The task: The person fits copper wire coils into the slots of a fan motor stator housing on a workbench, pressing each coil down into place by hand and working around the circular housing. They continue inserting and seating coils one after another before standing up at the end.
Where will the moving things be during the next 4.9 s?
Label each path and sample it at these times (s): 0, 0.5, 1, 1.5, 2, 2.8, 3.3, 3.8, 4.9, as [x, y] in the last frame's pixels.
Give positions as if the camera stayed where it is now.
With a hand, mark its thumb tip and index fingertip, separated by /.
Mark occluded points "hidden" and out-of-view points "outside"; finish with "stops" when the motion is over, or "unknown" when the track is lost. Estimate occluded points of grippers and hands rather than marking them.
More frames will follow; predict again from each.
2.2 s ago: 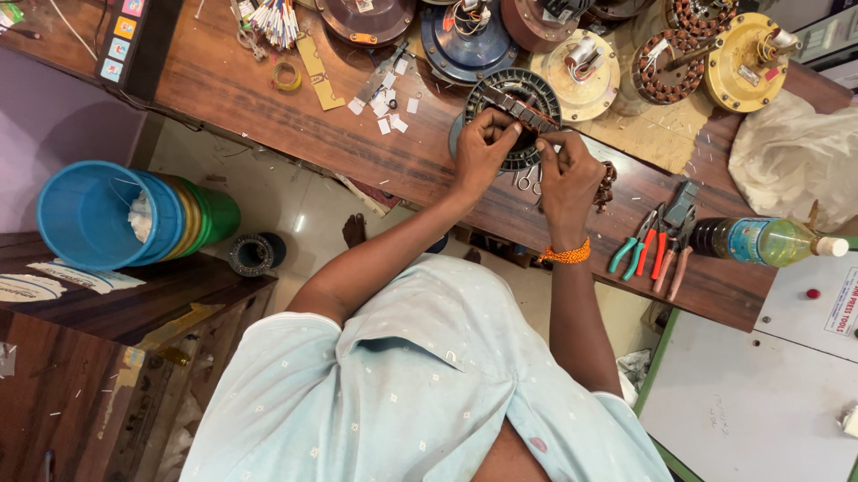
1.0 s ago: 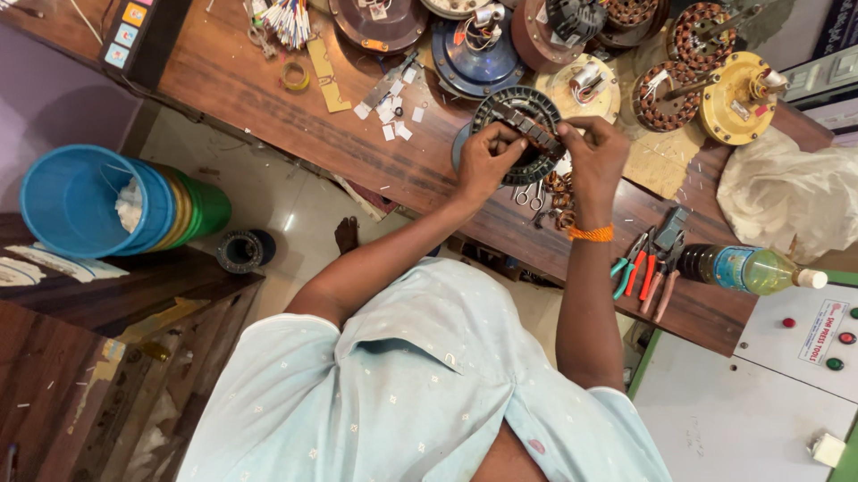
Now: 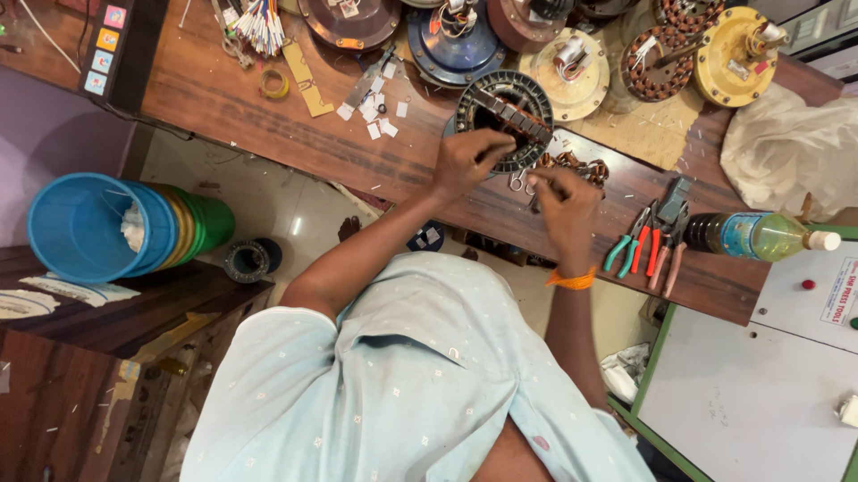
left hand: [510, 148]/[509, 140] [506, 129]/[505, 134] [511, 130]/[508, 133] [518, 155]/[518, 147] [507, 133]/[508, 133] [514, 130]/[514, 133] [513, 155]/[519, 139] [514, 141]/[509, 139] [515, 132]/[508, 130]
right hand: [533, 176]/[534, 171] [540, 91]/[543, 89] [534, 144]/[539, 144] [525, 175]/[526, 171] [536, 94]/[541, 91] [558, 146]/[562, 146] [519, 155]/[523, 152] [545, 156]/[549, 151] [528, 148]/[535, 150]

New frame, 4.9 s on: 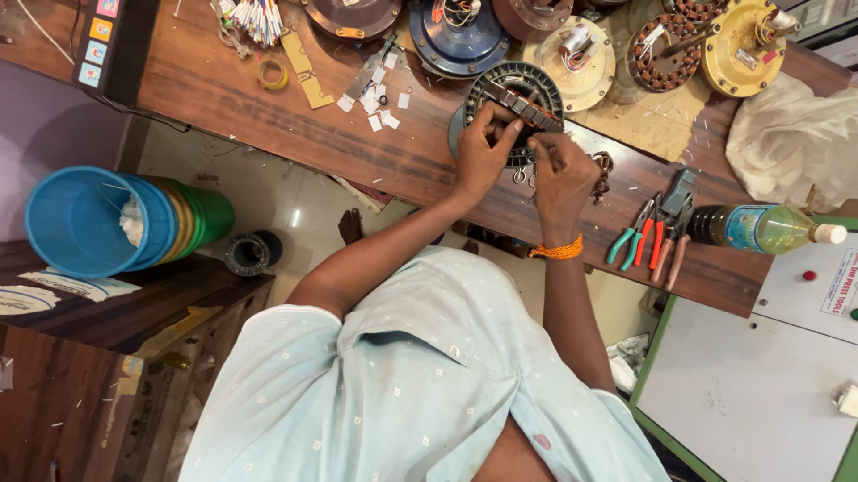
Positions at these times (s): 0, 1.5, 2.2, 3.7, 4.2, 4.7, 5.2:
left hand: [519, 123]/[511, 122] [516, 129]/[514, 126] [516, 125]/[510, 131] [515, 134]/[516, 132] [524, 119]/[517, 125] [524, 143]/[524, 128] [517, 124]/[509, 127]
right hand: [532, 140]/[539, 142] [526, 143]/[531, 142] [542, 94]/[546, 92] [544, 107]/[548, 105] [566, 113]/[568, 115] [521, 159]/[526, 156] [544, 102]/[550, 100]

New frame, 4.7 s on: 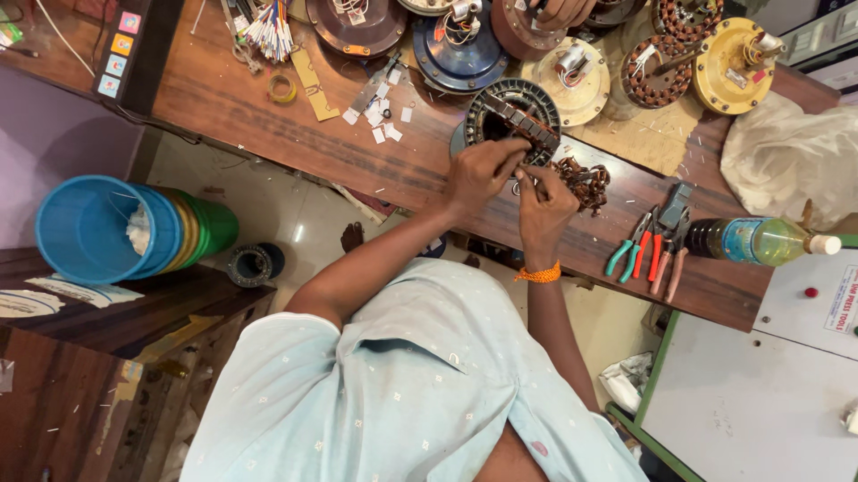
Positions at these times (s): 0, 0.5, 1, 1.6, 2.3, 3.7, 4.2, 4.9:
left hand: [523, 156]/[522, 141] [516, 138]/[508, 140] [526, 131]/[517, 136] [531, 153]/[529, 145] [526, 133]/[521, 140] [521, 131]/[509, 137] [526, 163]/[529, 149] [514, 172]/[521, 162]
right hand: [520, 171]/[525, 168] [542, 116]/[548, 115] [565, 137]/[569, 138] [551, 172]/[555, 170] [561, 119]/[565, 118] [554, 106]/[559, 110] [533, 162]/[536, 165] [522, 192]/[523, 191]

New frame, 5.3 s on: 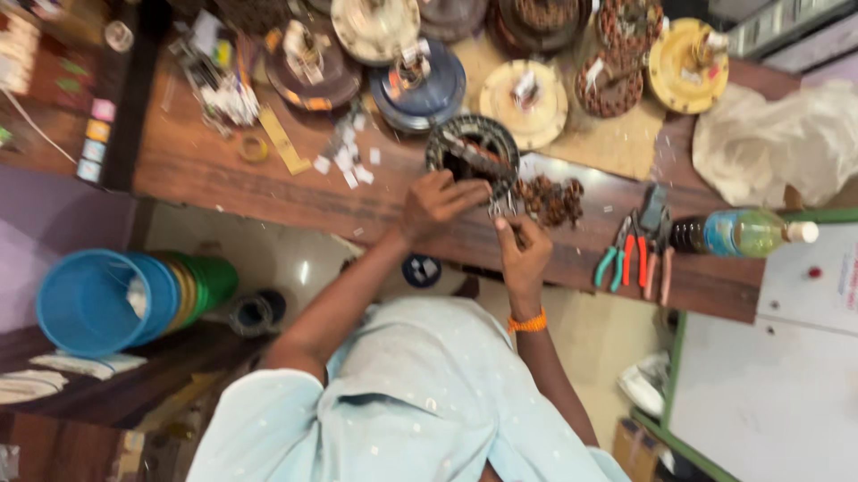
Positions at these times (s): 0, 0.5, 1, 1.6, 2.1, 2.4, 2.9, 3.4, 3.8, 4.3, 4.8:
left hand: [467, 202]/[487, 191] [471, 201]/[488, 190] [482, 189]/[483, 180] [490, 188]/[487, 180] [476, 169]/[477, 165] [474, 165]/[474, 164] [469, 181]/[485, 163] [472, 175]/[490, 149] [472, 190]/[488, 179] [481, 167]/[473, 166] [483, 157]/[475, 155]
right hand: [500, 223]/[502, 228] [502, 232]/[506, 231] [506, 163]/[505, 154] [521, 174]/[527, 168] [496, 137]/[500, 135] [518, 135]/[524, 131] [499, 182]/[509, 179] [488, 183]/[493, 181] [495, 198]/[496, 191] [493, 140]/[500, 136] [512, 135]/[516, 135]

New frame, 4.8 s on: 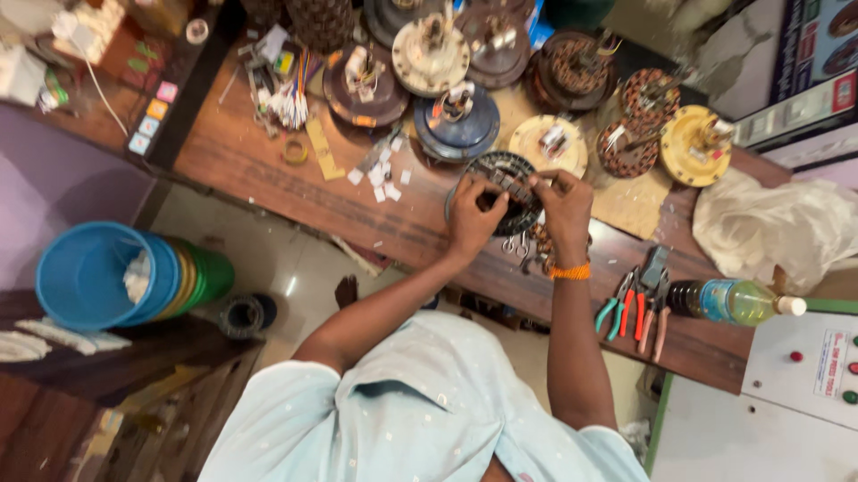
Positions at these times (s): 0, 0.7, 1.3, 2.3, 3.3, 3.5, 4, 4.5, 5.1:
left hand: [505, 195]/[497, 192] [498, 196]/[492, 190] [500, 212]/[514, 190] [515, 178]/[508, 184] [475, 212]/[506, 197] [478, 212]/[506, 195] [471, 214]/[503, 190] [475, 219]/[501, 203] [503, 216]/[499, 208]
right hand: [534, 179]/[536, 180] [510, 203]/[516, 206] [514, 221]/[519, 223] [520, 213]/[525, 215] [522, 216]/[527, 216] [519, 209]/[525, 209] [511, 218]/[513, 220] [499, 223]/[499, 228] [528, 218]/[533, 215]

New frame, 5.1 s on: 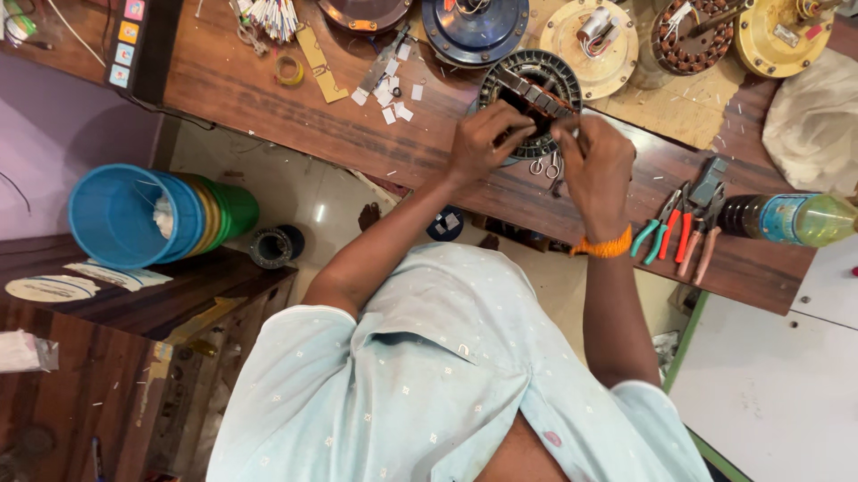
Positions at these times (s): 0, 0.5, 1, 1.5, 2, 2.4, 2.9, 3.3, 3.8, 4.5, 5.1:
left hand: [531, 132]/[527, 122] [533, 111]/[531, 114] [534, 110]/[530, 112] [532, 115]/[526, 111] [537, 125]/[533, 118] [539, 113]/[532, 119] [533, 108]/[528, 110] [532, 112]/[530, 114] [540, 137]/[541, 125] [536, 108]/[530, 112] [533, 124]/[532, 109]
right hand: [560, 133]/[566, 129] [570, 77]/[574, 77] [561, 123]/[567, 124] [550, 129]/[556, 125] [563, 142]/[568, 135] [560, 80]/[562, 79] [571, 95]/[575, 92] [551, 122]/[561, 123] [550, 162]/[555, 153] [565, 77]/[570, 74] [535, 135]/[542, 136]

